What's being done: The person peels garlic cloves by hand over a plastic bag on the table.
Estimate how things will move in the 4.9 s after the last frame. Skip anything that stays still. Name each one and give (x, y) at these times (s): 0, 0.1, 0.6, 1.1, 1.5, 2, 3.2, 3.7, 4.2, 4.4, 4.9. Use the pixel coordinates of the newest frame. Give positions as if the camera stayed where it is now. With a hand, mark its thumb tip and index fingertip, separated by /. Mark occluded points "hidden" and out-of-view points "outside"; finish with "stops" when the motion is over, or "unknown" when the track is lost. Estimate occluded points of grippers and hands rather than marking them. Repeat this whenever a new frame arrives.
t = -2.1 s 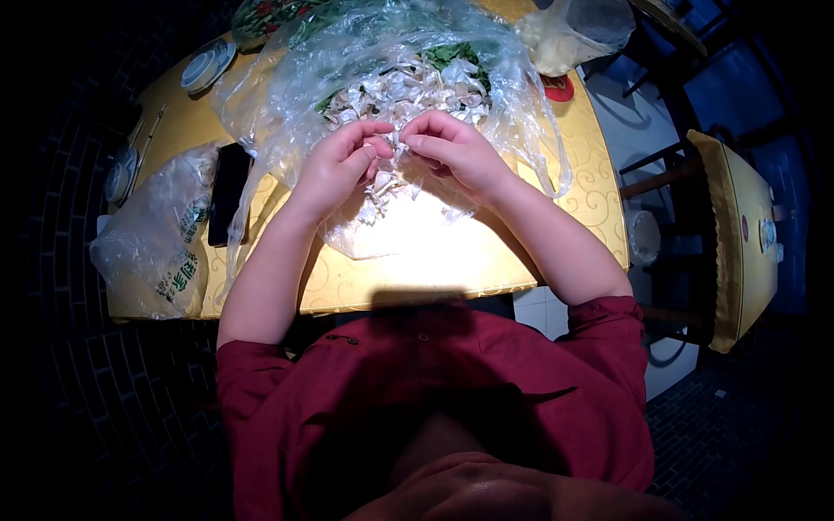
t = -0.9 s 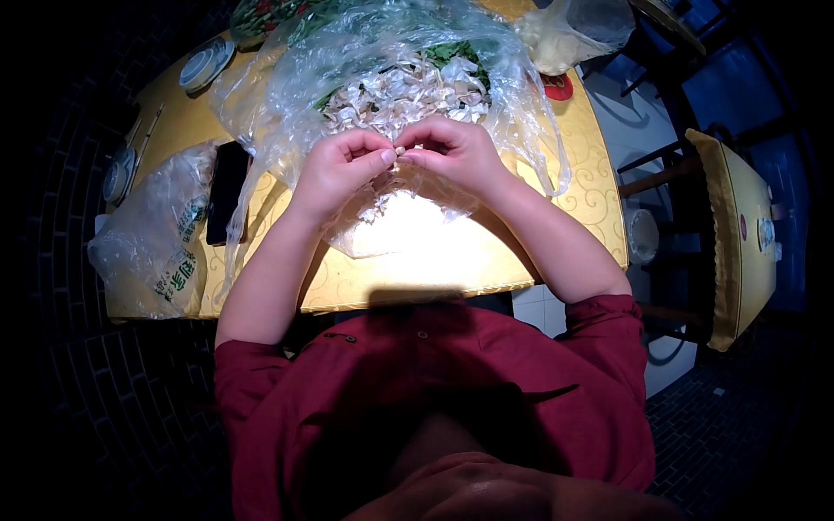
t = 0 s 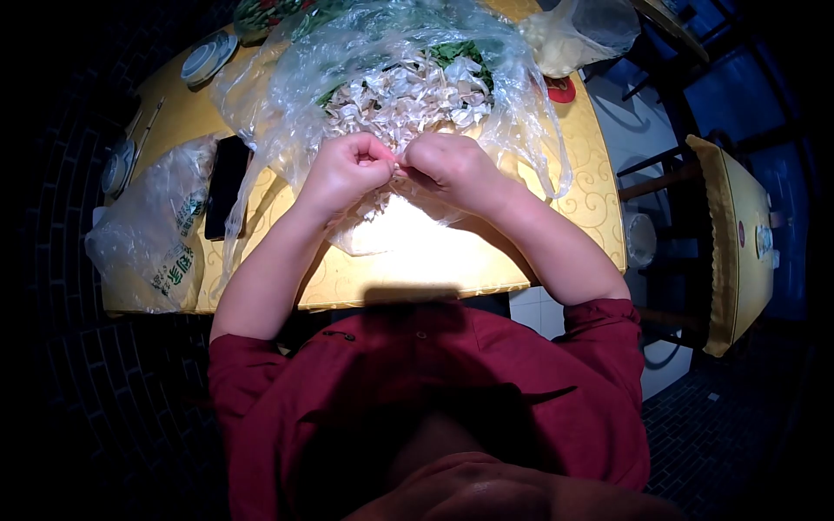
small garlic clove: (396, 164) (397, 162) (407, 132) (397, 144) (395, 149) (398, 148) (397, 151) (399, 160) (408, 179) (406, 172) (398, 157)
left hand: (392, 165)/(392, 163) (390, 162)/(391, 162) (370, 134)/(373, 133) (365, 139)/(377, 133) (392, 157)/(386, 144) (394, 153)/(391, 143) (398, 156)/(393, 149) (397, 177)/(392, 177) (406, 185)/(399, 183) (403, 181)/(399, 179) (394, 168)/(393, 165)
right hand: (403, 177)/(407, 166) (404, 168)/(407, 158) (411, 138)/(403, 129) (404, 146)/(397, 143) (403, 149)/(400, 150) (403, 148)/(401, 146) (399, 158)/(405, 159) (408, 165)/(409, 190) (407, 163)/(409, 187) (410, 155)/(412, 180) (410, 149)/(409, 172)

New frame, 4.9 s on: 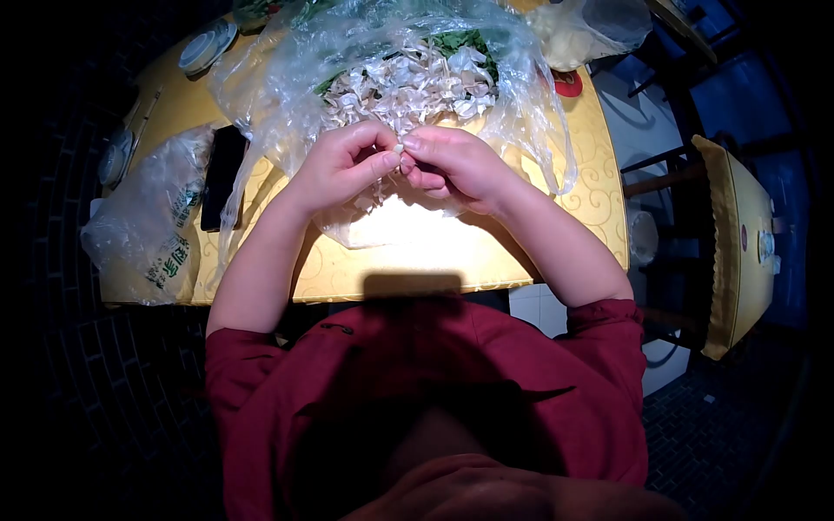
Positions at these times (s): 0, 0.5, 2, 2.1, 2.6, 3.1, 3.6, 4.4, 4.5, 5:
left hand: (393, 160)/(392, 156) (400, 155)/(394, 142) (391, 142)/(389, 138) (397, 143)/(391, 135) (389, 145)/(390, 136) (391, 163)/(393, 155) (393, 161)/(394, 153) (389, 152)/(388, 151) (387, 153)/(385, 149) (366, 132)/(376, 125)
right hand: (410, 140)/(408, 164) (405, 142)/(406, 147) (408, 145)/(407, 135) (408, 144)/(406, 133) (409, 139)/(405, 130) (411, 154)/(408, 149) (411, 150)/(409, 148) (409, 146)/(408, 142) stops

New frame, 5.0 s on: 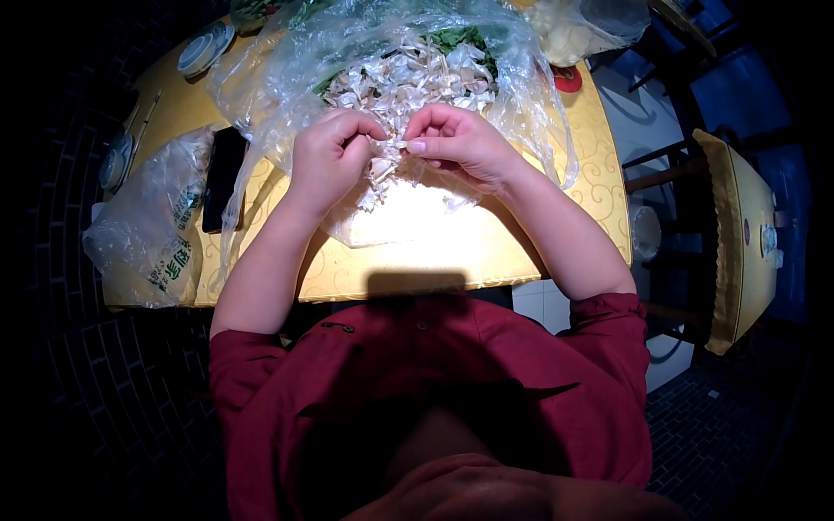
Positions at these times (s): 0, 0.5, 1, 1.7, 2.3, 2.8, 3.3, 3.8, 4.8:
left hand: (366, 131)/(376, 123) (390, 141)/(390, 136) (390, 148)/(392, 143) (385, 142)/(385, 141) (371, 128)/(378, 120) (391, 148)/(390, 139) (392, 153)/(391, 147) (376, 130)/(380, 108) (395, 144)/(390, 133)
right hand: (413, 144)/(411, 135) (413, 143)/(409, 128) (410, 150)/(406, 136) (405, 144)/(395, 126) (409, 143)/(407, 132) (409, 141)/(406, 129) (409, 140)/(407, 135) (421, 127)/(415, 129) (415, 130)/(407, 125)

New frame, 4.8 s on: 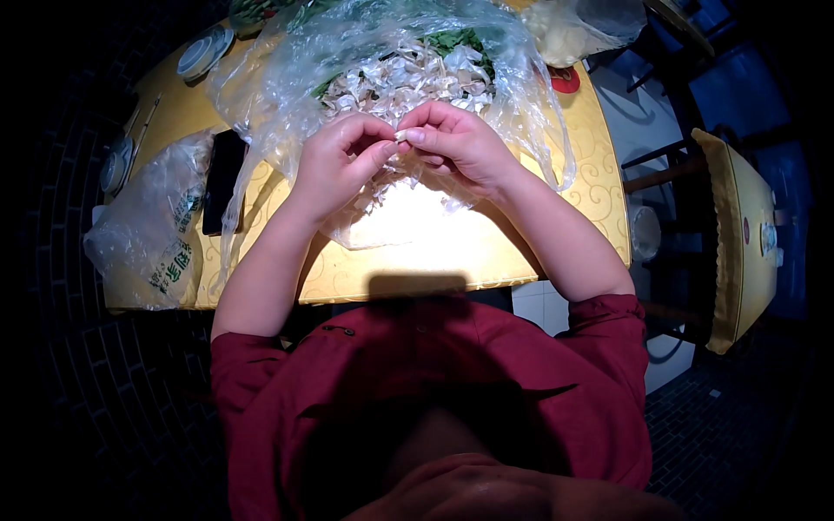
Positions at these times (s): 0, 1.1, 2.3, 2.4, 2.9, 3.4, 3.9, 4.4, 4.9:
left hand: (393, 147)/(388, 136) (389, 145)/(392, 144) (373, 130)/(375, 128) (377, 134)/(381, 128) (379, 146)/(383, 141) (381, 146)/(382, 139) (380, 149)/(375, 145) (380, 142)/(379, 136) (383, 149)/(378, 145)
right hand: (412, 132)/(404, 128) (411, 136)/(406, 135) (404, 133)/(398, 120) (402, 139)/(399, 122) (400, 151)/(401, 135) (400, 148)/(401, 131) (399, 153)/(400, 136) (400, 147)/(399, 130) (399, 155)/(398, 140)

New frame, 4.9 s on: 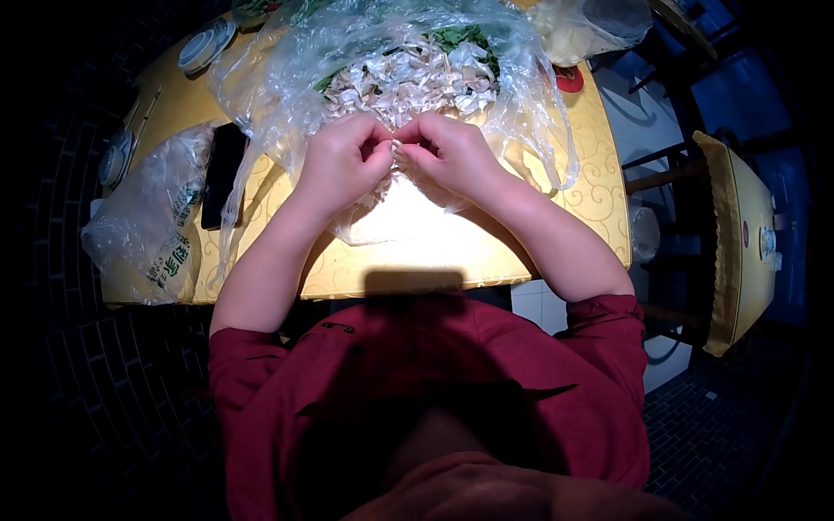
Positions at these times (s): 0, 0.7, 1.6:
left hand: (386, 144)/(382, 140) (366, 131)/(365, 127) (401, 147)/(400, 157)

